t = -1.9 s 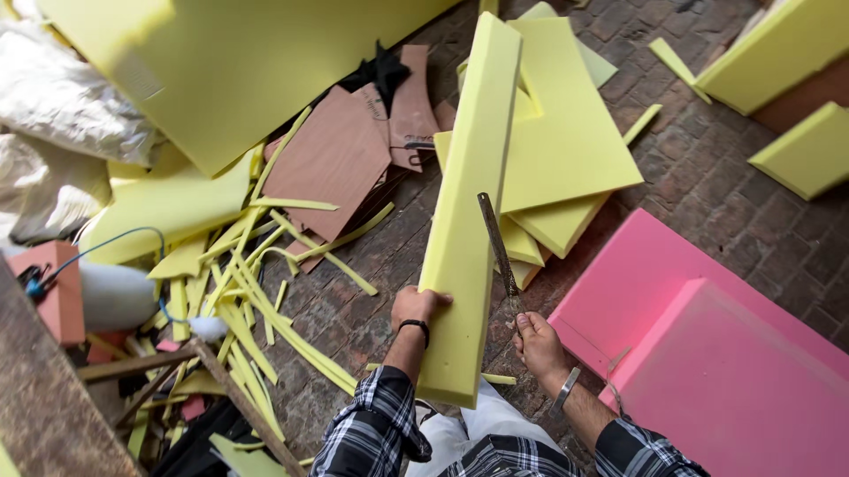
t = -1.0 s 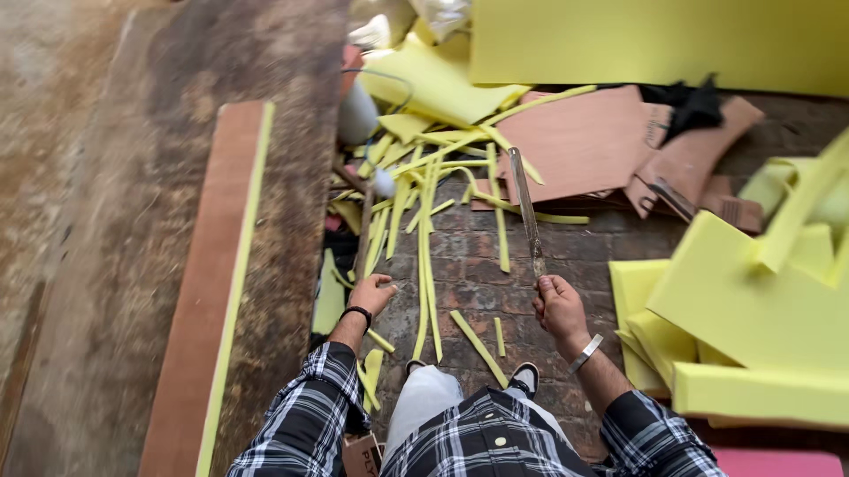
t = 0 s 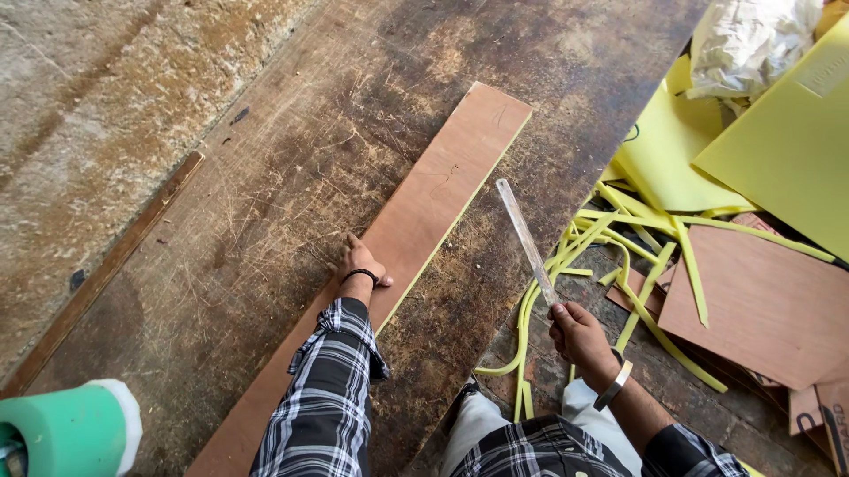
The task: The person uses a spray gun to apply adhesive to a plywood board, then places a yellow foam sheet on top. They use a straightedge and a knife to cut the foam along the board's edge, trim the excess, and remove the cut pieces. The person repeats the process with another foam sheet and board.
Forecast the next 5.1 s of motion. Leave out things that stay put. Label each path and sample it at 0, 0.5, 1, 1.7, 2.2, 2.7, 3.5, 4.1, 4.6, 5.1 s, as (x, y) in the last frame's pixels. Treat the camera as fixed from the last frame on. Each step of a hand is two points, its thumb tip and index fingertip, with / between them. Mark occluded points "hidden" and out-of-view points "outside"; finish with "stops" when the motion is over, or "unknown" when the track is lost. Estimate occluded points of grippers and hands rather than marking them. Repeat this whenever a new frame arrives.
long steel cutting blade: (527, 244) (585, 134) (627, 153) (642, 152) (604, 152) (609, 182) (610, 221) (669, 174) (681, 130) (651, 25)
long plywood plank faced with yellow foam: (371, 272) (503, 192) (604, 83) outside outside outside outside outside outside outside
left hand: (391, 282)/(348, 234) (434, 276)/(408, 263) (540, 133)/(534, 136) (567, 142)/(522, 130) (585, 167)/(553, 136) (580, 168)/(555, 130) (581, 155)/(555, 120) (589, 141)/(566, 105) (645, 38)/(609, 11) (612, 61)/(608, 31)
right hand: (558, 310)/(551, 324) (608, 198)/(602, 211) (669, 204)/(663, 217) (678, 199)/(671, 209) (644, 202)/(640, 214) (638, 219)/(637, 232) (632, 261)/(629, 270) (667, 239)/(661, 248) (676, 193)/(666, 201) (636, 88)/(626, 95)

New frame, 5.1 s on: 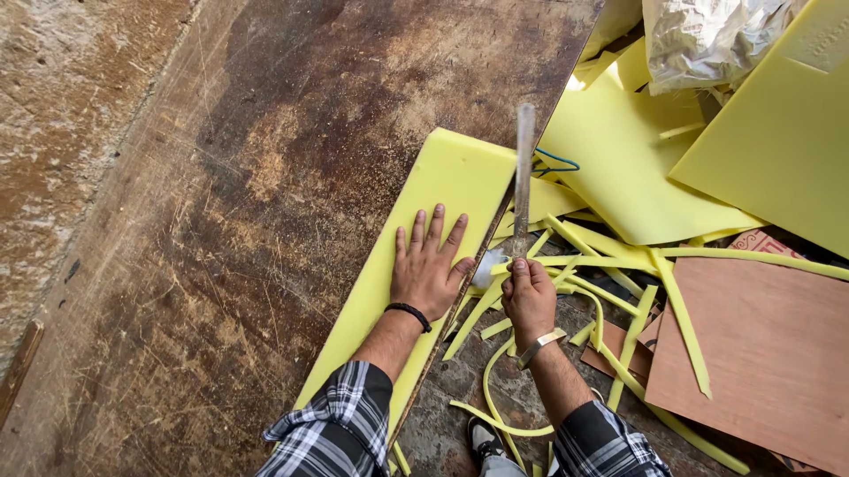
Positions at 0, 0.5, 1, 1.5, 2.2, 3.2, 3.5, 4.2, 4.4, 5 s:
long steel cutting blade: (523, 186) (513, 220) (479, 264) (465, 272) (420, 431) outside outside outside outside outside
long plywood plank faced with yellow foam: (391, 305) (408, 283) (411, 281) (414, 294) (406, 354) outside outside outside outside outside
left hand: (473, 256)/(464, 213) (472, 237)/(466, 196) (474, 233)/(466, 191) (465, 222)/(460, 184) (411, 417)/(405, 364) outside outside outside outside outside
right hand: (520, 266)/(510, 275) (497, 283)/(486, 291) (470, 319)/(458, 328) (454, 355)/(443, 367) outside outside outside outside outside outside

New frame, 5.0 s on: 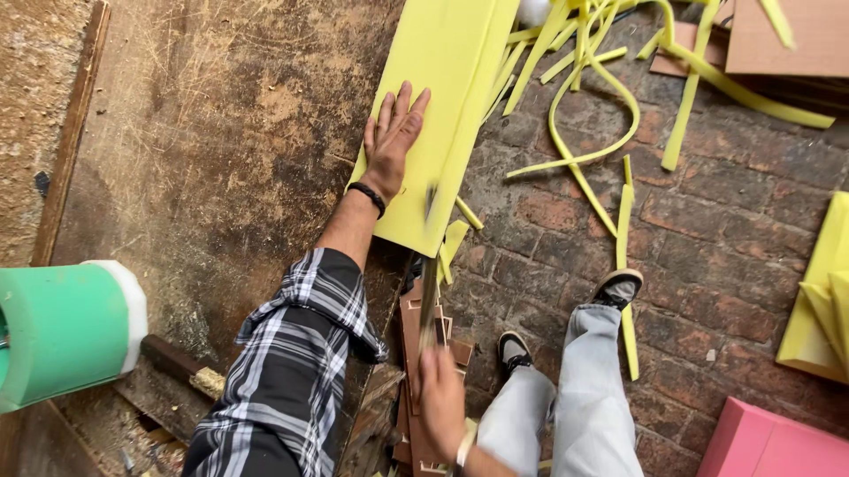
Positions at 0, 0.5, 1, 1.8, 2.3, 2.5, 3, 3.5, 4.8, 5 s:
long steel cutting blade: (430, 276) (457, 282) (565, 177) (624, 98) outside (563, 30) (555, 46) outside outside outside
long plywood plank faced with yellow foam: (444, 73) (466, 20) outside outside outside outside outside outside outside outside
left hand: (421, 111)/(429, 83) (428, 145)/(421, 103) (486, 193)/(506, 132) (570, 70)/(541, 26) outside outside outside outside outside outside
right hand: (429, 334)/(420, 349) (472, 352)/(468, 365) (543, 268)/(537, 280) (578, 195)/(568, 203) (575, 65)/(562, 77) (561, 94)/(547, 106) (549, 122)/(536, 133) (605, 106)/(590, 114) outside outside

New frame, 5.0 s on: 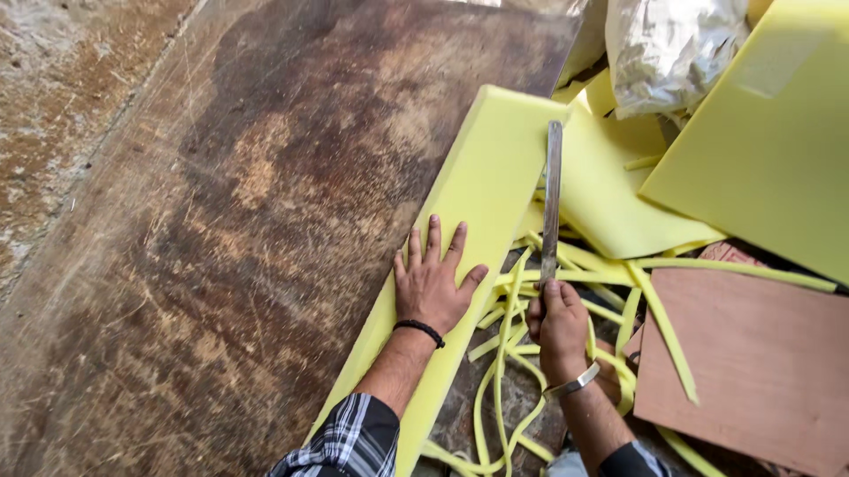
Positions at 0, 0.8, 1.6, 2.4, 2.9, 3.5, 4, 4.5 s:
long steel cutting blade: (552, 203) (575, 182) (516, 270) (472, 381) (455, 351) (433, 386) outside outside
long plywood plank faced with yellow foam: (444, 278) (468, 251) (460, 252) (474, 299) (432, 317) (413, 339) (356, 436) outside
left hand: (490, 265)/(464, 219) (481, 274)/(462, 226) (485, 262)/(464, 212) (472, 254)/(448, 203) (425, 375)/(416, 326) (434, 324)/(423, 278) outside outside
right hand: (559, 277)/(544, 286) (558, 241)/(545, 249) (503, 332)/(492, 338) (463, 444)/(452, 451) (447, 431)/(439, 446) (423, 474)/outside outside outside

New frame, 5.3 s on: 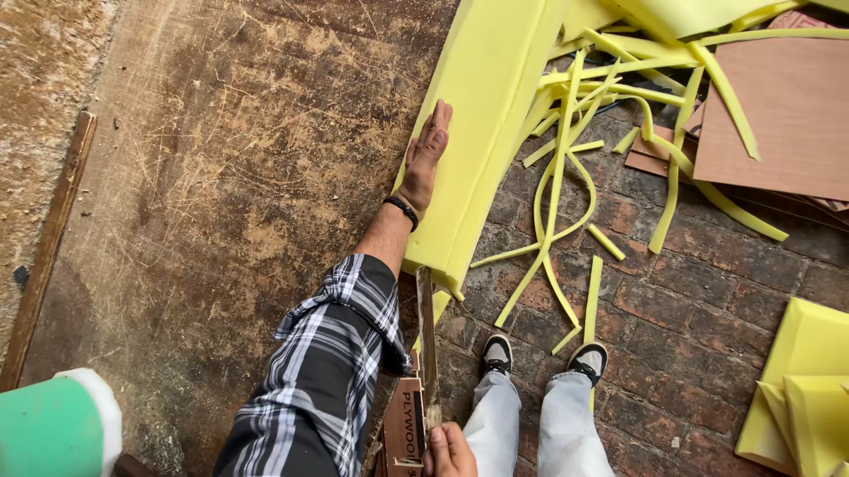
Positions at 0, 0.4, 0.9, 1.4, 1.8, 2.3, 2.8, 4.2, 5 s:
long steel cutting blade: (428, 347) (552, 287) (517, 254) (559, 225) (653, 218) (740, 391) outside outside outside
long plywood plank faced with yellow foam: (484, 106) (489, 91) (459, 90) (480, 73) (642, 99) outside outside hidden hidden
left hand: (448, 129)/(441, 96) (439, 145)/(435, 118) (424, 275)/(364, 240) (433, 243)/(411, 236) (525, 240)/(504, 229) (688, 356)/(657, 332) outside outside outside
right hand: (438, 401)/(429, 411) (534, 368)/(525, 375) (539, 324)/(528, 334) (547, 300)/(538, 303) (598, 283)/(586, 284) (702, 389)/(688, 385) outside outside outside

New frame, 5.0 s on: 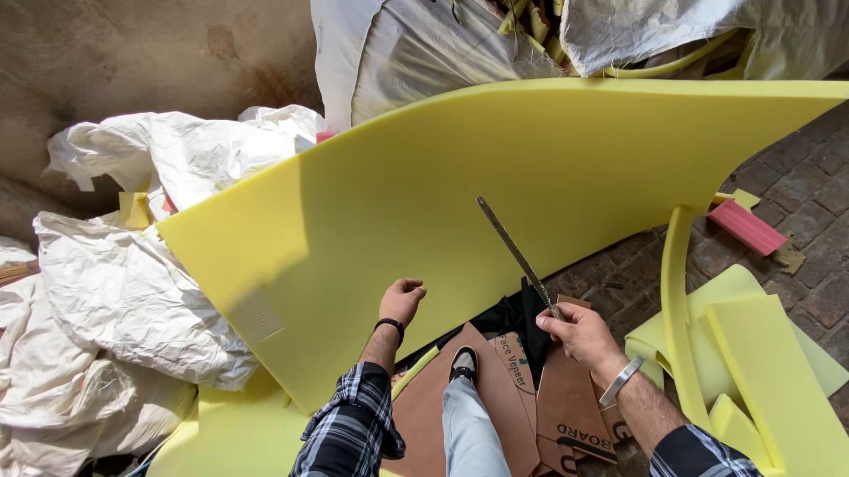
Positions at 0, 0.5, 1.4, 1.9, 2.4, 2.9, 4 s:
long steel cutting blade: (517, 256) (531, 237) (574, 222) (612, 206) (566, 180) hidden outside
large yellow foam sheet: (444, 205) (444, 205) (472, 251) (445, 274) (326, 326) outside outside
left hand: (422, 290)/(417, 284) (432, 189)/(424, 166) (507, 282)/(514, 260) (287, 285)/(251, 320) outside unknown
right hand: (540, 320)/(541, 324) (539, 293)/(538, 292) (519, 246)/(514, 269) (548, 255)/(555, 258) (509, 194)/(515, 189) outside outside

